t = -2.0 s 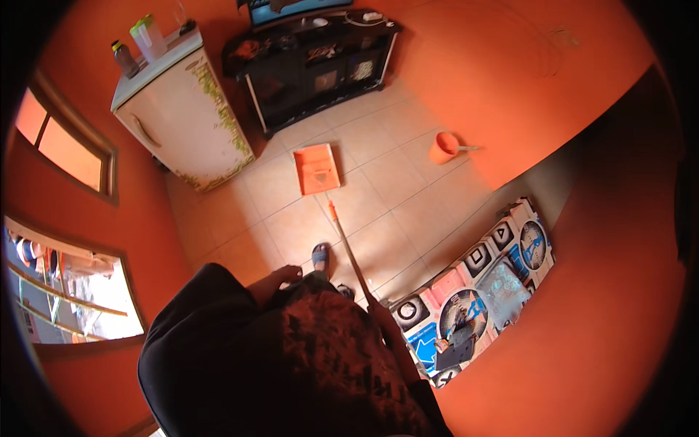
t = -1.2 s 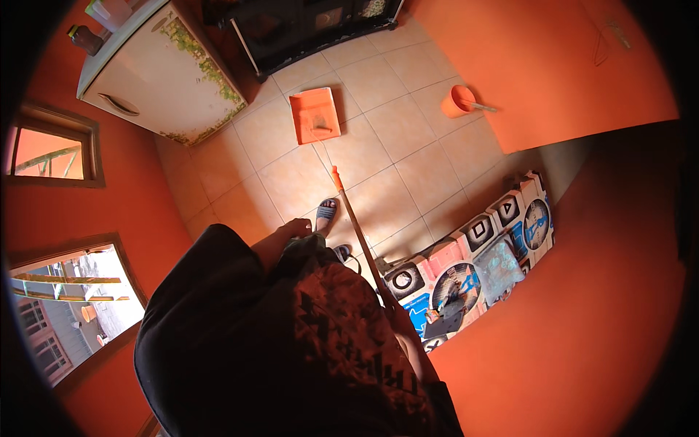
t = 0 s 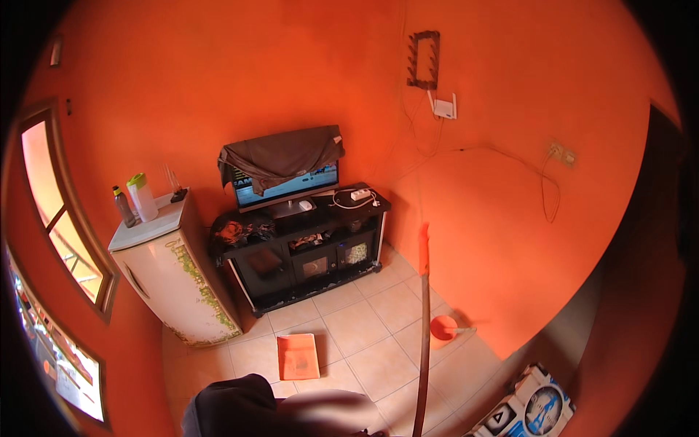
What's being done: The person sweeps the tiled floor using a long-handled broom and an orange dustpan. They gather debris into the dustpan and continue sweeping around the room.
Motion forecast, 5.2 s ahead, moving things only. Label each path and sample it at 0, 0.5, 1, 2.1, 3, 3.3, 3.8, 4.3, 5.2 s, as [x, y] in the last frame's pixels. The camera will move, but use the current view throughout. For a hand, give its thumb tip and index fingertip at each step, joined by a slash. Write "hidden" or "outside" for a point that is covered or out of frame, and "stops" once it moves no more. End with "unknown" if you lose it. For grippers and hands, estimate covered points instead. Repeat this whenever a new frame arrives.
paint roller on a long wooden pole: [425, 317] [401, 196] [304, 143] [310, 119] [324, 96] [309, 125] [307, 148] [315, 87] [317, 170]
left hand: [368, 402]/[375, 399] [423, 265]/[421, 257] [310, 135]/[308, 136] [295, 250]/[294, 253] [295, 332]/[294, 333] [299, 316]/[298, 318] [302, 311]/[302, 313] [308, 303]/[309, 305] [345, 294]/[346, 294]
right hand: [403, 424]/[413, 413] [410, 354]/[428, 329] [343, 344]/[342, 327] [354, 254]/[355, 269] [364, 201]/[365, 217] [359, 259]/[362, 274] [360, 295]/[362, 311] [355, 196]/[356, 211] [384, 303]/[384, 316]

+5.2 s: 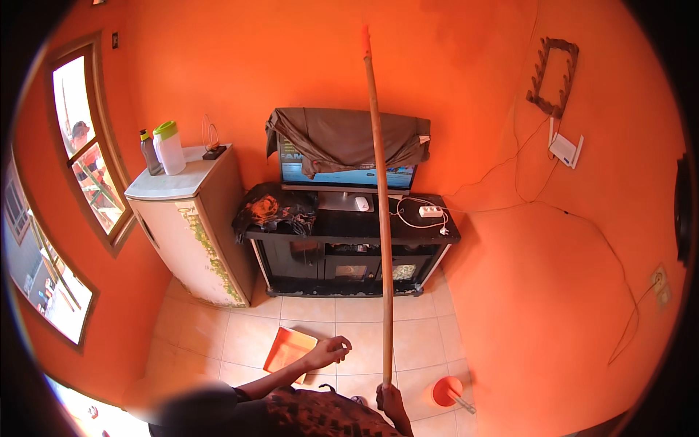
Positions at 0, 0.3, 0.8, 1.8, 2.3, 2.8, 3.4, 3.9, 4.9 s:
paint roller on a long wooden pole: [381, 175] [376, 180] [393, 95] [396, 143] [393, 146] [409, 57] [403, 124] [396, 139] [389, 123]
left hand: [348, 350]/[351, 349] [330, 350]/[333, 348] [287, 337]/[291, 337] [310, 343]/[312, 345] [304, 335]/[307, 335] [314, 337]/[317, 337] [357, 343]/[359, 342] [376, 337]/[378, 338] [328, 337]/[332, 337]
right hand: [388, 379]/[381, 390] [367, 390]/[360, 401] [389, 294]/[380, 310] [396, 347]/[389, 362] [382, 357]/[375, 371] [412, 239]/[402, 258] [399, 331]/[395, 344] [398, 351]/[392, 365] [377, 329]/[371, 342]

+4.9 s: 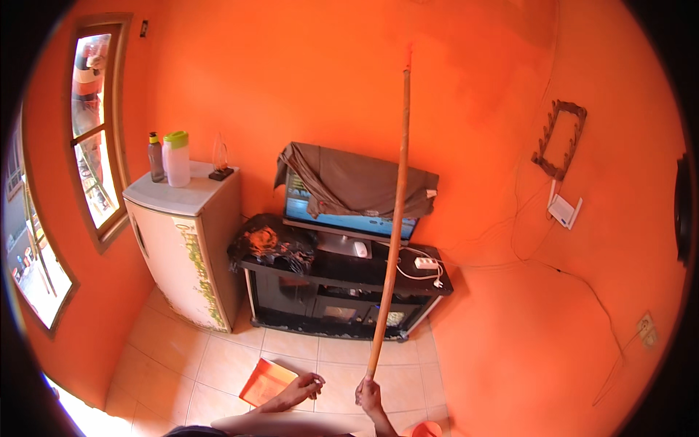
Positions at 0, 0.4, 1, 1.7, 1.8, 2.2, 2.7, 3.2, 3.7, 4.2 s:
paint roller on a long wooden pole: [402, 180] [384, 217] [409, 165] [371, 172] [366, 173] [377, 163] [394, 95] [382, 149] [378, 159] [404, 34]
left hand: [321, 383]/[324, 382] [382, 368]/[376, 358] [404, 287]/[396, 263] [368, 323]/[359, 303] [360, 323]/[352, 303] [335, 337]/[336, 315] [279, 370]/[280, 355] [282, 365]/[286, 354] [303, 368]/[309, 358] [262, 367]/[264, 354]
right hand: [369, 378]/[361, 390] [361, 415]/[359, 426] [383, 356]/[371, 373] [347, 389]/[340, 404] [341, 389]/[333, 404] [346, 365]/[338, 380] [381, 215]/[371, 240] [350, 335]/[342, 351] [348, 362]/[339, 376] [411, 164]/[400, 193]

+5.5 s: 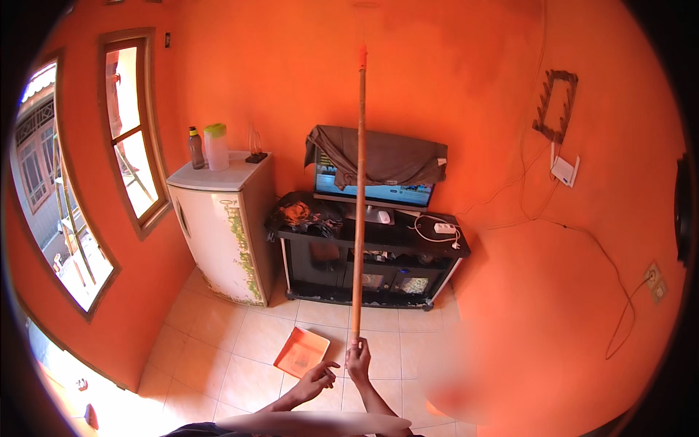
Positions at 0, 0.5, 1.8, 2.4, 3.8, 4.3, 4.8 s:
paint roller on a long wooden pole: [362, 169] [335, 96] [334, 143] [372, 33] [354, 155] [379, 53] outside
left hand: [331, 376]/[336, 367] [229, 355]/[234, 348] [216, 340]/[223, 336] [212, 313]/[215, 306] [218, 346]/[223, 342] [233, 329]/[237, 324] [260, 313]/[263, 308]
right hand: [353, 341]/[351, 341] [334, 212]/[327, 226] [304, 323]/[299, 335] [380, 130]/[377, 151] [335, 333]/[329, 347] [396, 182]/[393, 205] [421, 71]/[421, 93]

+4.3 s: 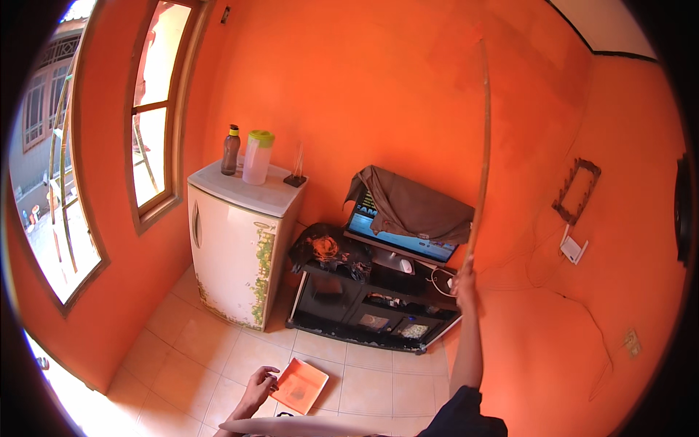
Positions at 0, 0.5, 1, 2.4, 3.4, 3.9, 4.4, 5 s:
paint roller on a long wooden pole: [487, 131] [508, 74] [483, 129] [484, 99] [419, 227] [433, 212] [470, 145] [465, 144]
left hand: [274, 379]/[278, 372] [304, 361]/[307, 356] [289, 369]/[290, 361] [296, 364]/[298, 356] [266, 387]/[270, 381] [300, 385]/[304, 379] [322, 377]/[324, 370] [276, 382]/[279, 375]
right hand: [473, 255]/[462, 274] [511, 157]/[503, 176] [466, 243]/[458, 260] [470, 199]/[459, 214] [375, 384]/[366, 395] [394, 374]/[384, 385] [449, 267]/[437, 282] [437, 270]/[426, 284]

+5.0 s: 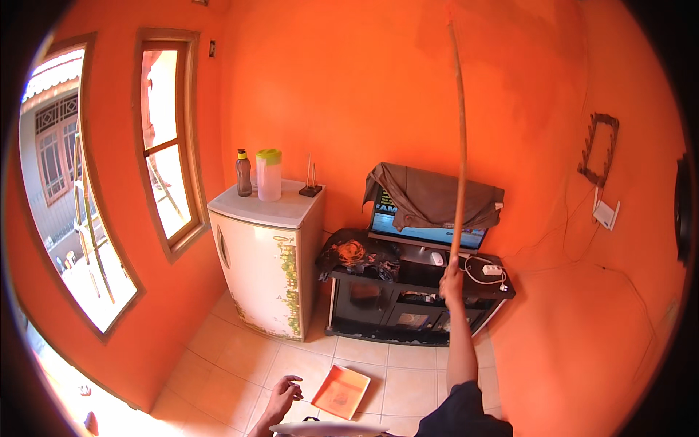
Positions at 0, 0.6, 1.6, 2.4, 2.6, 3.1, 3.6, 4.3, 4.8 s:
paint roller on a long wooden pole: [462, 120] [422, 230] [471, 66] [453, 125] [442, 181] [443, 182] [449, 71] [422, 133] [419, 220]
left hand: [297, 387]/[301, 381] [306, 398]/[312, 395] [331, 390]/[334, 384] [277, 386]/[282, 380] [289, 384]/[295, 378] [351, 382]/[357, 377] [310, 379]/[314, 372] [259, 375]/[264, 370] [339, 385]/[346, 382]
right hand: [456, 259]/[447, 276] [393, 410]/[383, 422] [494, 167]/[487, 190] [446, 275]/[440, 294] [421, 351]/[412, 365] [429, 359]/[421, 372] [461, 176]/[454, 201] [411, 294]/[405, 312] [394, 404]/[386, 417]

